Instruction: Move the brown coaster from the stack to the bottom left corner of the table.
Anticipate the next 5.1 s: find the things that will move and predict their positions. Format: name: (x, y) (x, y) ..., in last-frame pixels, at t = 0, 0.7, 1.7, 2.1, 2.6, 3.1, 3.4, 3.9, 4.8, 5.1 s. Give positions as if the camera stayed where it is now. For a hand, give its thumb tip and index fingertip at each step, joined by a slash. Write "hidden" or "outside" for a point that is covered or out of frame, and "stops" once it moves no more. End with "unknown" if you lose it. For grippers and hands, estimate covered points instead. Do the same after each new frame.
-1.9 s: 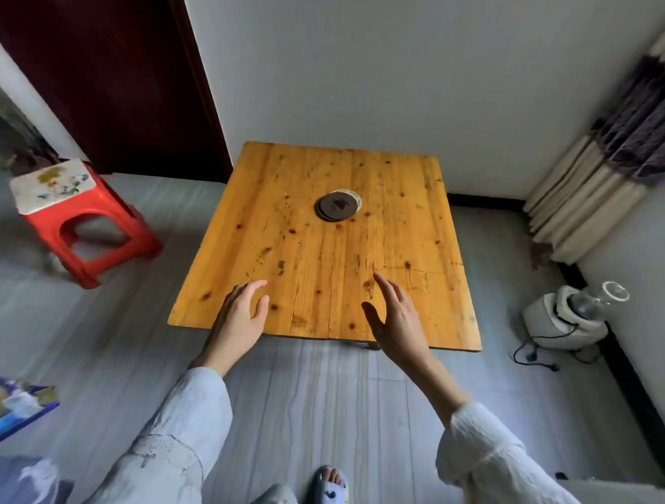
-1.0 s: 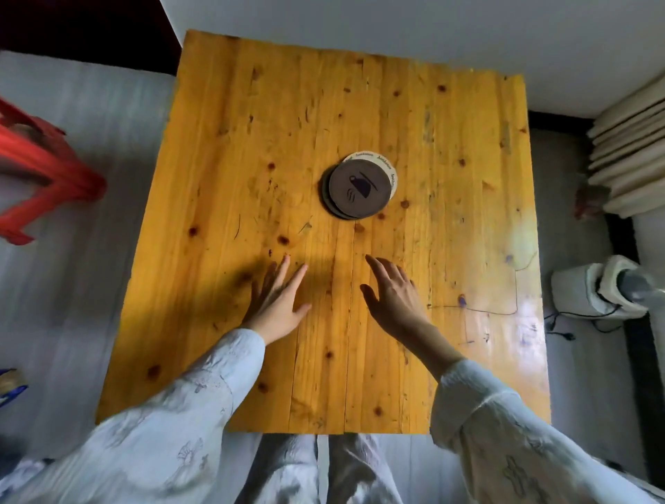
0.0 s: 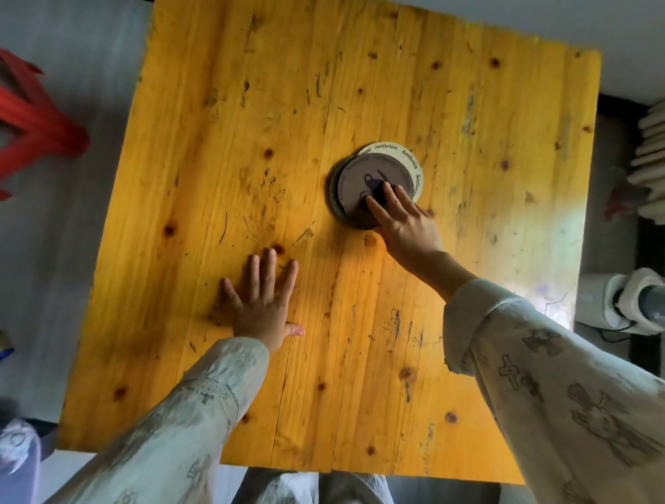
brown coaster with coffee cup print: (375, 189) (360, 280) (342, 357) (342, 378) (334, 389) (334, 412) (332, 423) (333, 431) stops
left hand: (308, 330)/(292, 259) (305, 325)/(293, 257) (297, 414)/(298, 375) (304, 415)/(304, 369) (285, 405)/(285, 366) (288, 417)/(302, 381) (293, 427)/(311, 392) (295, 436)/(314, 403) (317, 451)/(318, 413) (416, 480)/(423, 446)
right hand: (380, 226)/(372, 191) (363, 316)/(359, 289) (360, 345)/(356, 311) (372, 374)/(370, 346) (379, 371)/(367, 363) (378, 410)/(369, 412) (373, 423)/(370, 411) (372, 434)/(371, 421) (420, 460)/(414, 455) outside/(507, 494)

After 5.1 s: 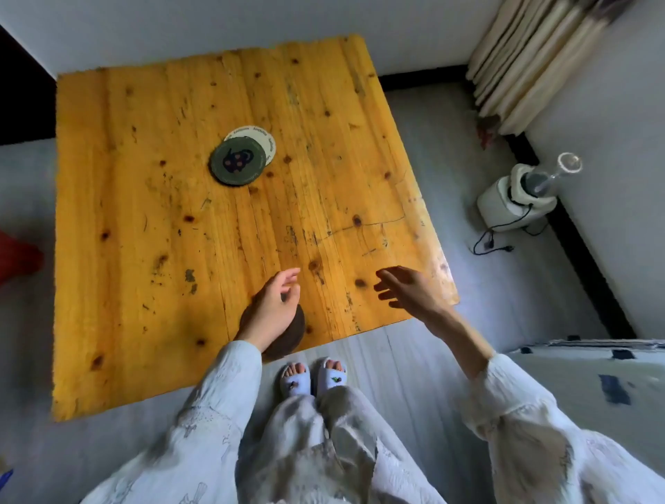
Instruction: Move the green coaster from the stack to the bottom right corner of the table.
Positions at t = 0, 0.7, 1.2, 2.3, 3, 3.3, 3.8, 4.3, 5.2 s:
green coaster with teapot print: (237, 161) (237, 161) (237, 161) (237, 161) (237, 161) (234, 162) (242, 160) (336, 163) (366, 156)
left hand: (299, 281)/(303, 266) (567, 249)/(566, 236) (525, 165)/(516, 158) (420, 141)/(403, 143) (332, 202)/(279, 211) (331, 208)/(277, 211) (330, 209)/(277, 213) (339, 210)/(308, 206) (390, 174)/(363, 175)
right hand: (381, 268)/(373, 276) (642, 227)/(618, 234) (595, 138)/(580, 146) (418, 91)/(413, 105) (292, 153)/(273, 153) (260, 175)/(232, 164) (263, 154)/(254, 160) (367, 141)/(357, 151) (358, 126)/(356, 136)

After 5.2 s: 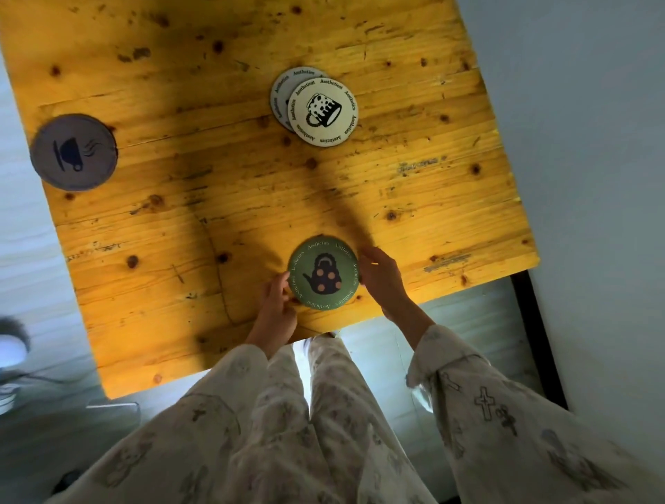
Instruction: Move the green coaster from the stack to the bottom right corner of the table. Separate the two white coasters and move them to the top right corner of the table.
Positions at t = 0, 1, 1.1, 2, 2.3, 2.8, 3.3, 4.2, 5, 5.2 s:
green coaster with teapot print: (323, 272) (331, 289) stops
cream coaster with mug print: (322, 111) (322, 111) (322, 111) (322, 111) (322, 111) (322, 111) (321, 103) (372, 130) (409, 120) (411, 117)
left hand: (288, 305)/(289, 267) (301, 306)/(305, 273) (302, 308)/(306, 276) (305, 305)/(305, 279) (291, 262)/(287, 235) (281, 210)/(264, 136) (280, 211)/(263, 131) (343, 132)/(362, 96) (395, 149)/(385, 101) (402, 153)/(397, 95)
right hand: (362, 258)/(355, 258) (369, 283)/(364, 280) (370, 284)/(361, 286) (368, 283)/(357, 287) (368, 244)/(362, 236) (329, 151)/(336, 126) (326, 134)/(315, 124) (374, 159)/(395, 124) (435, 140)/(460, 115) (440, 148)/(460, 117)

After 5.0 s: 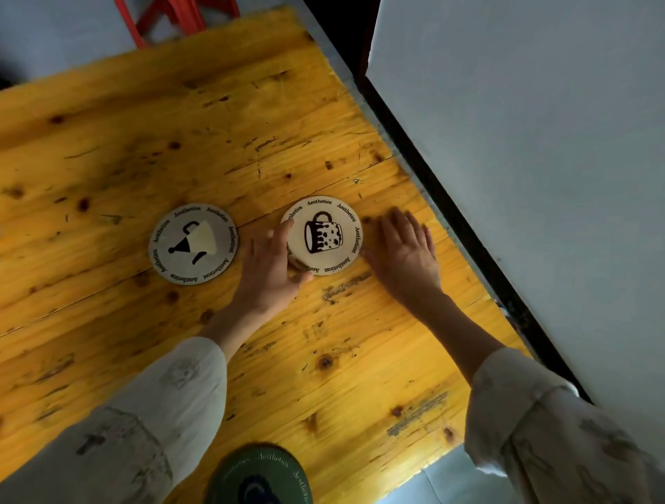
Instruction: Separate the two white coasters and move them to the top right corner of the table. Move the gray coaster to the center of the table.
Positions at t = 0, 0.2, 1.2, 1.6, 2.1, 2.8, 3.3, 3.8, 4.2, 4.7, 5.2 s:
cream coaster with mug print: (322, 235) (323, 230) (360, 179) (363, 172) stops
left hand: (314, 271)/(288, 219) (325, 272)/(301, 209) (376, 206)/(353, 173) (382, 199)/(358, 167) (352, 223)/(341, 178) outside outside outside outside outside outside
right hand: (360, 249)/(384, 212) (370, 257)/(385, 215) (380, 260)/(387, 218) (380, 260)/(388, 219) (373, 264)/(381, 223) outside/(79, 441) outside outside outside outside outside

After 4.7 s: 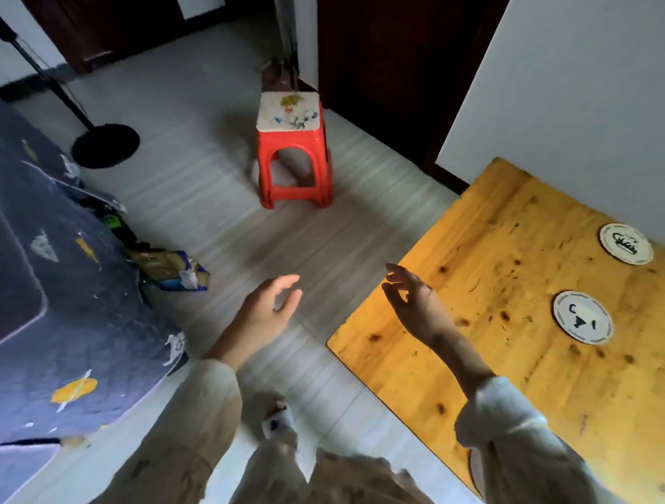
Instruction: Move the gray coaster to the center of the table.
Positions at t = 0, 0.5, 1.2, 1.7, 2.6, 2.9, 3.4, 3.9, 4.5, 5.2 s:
gray coaster with kettle print: (583, 317) (583, 317) (583, 317) (583, 317) (546, 301) (510, 283) (485, 272) (470, 252) (464, 238) (452, 242)
left hand: (297, 289)/(297, 273) (336, 187)/(345, 181) (479, 182)/(488, 184) (503, 234)/(523, 233) (485, 254)/(530, 241) (486, 250)/(518, 242) (490, 246)/(518, 256) (458, 228)/(481, 240) (452, 219)/(470, 222) (439, 216)/(457, 224)
right hand: (385, 285)/(386, 264) (414, 206)/(425, 195) (513, 226)/(527, 232) (554, 284)/(565, 295) (538, 287)/(578, 305) (500, 272)/(536, 283) (493, 294)/(500, 303) (483, 272)/(484, 276) (484, 254)/(484, 260) (472, 261)/(466, 262)

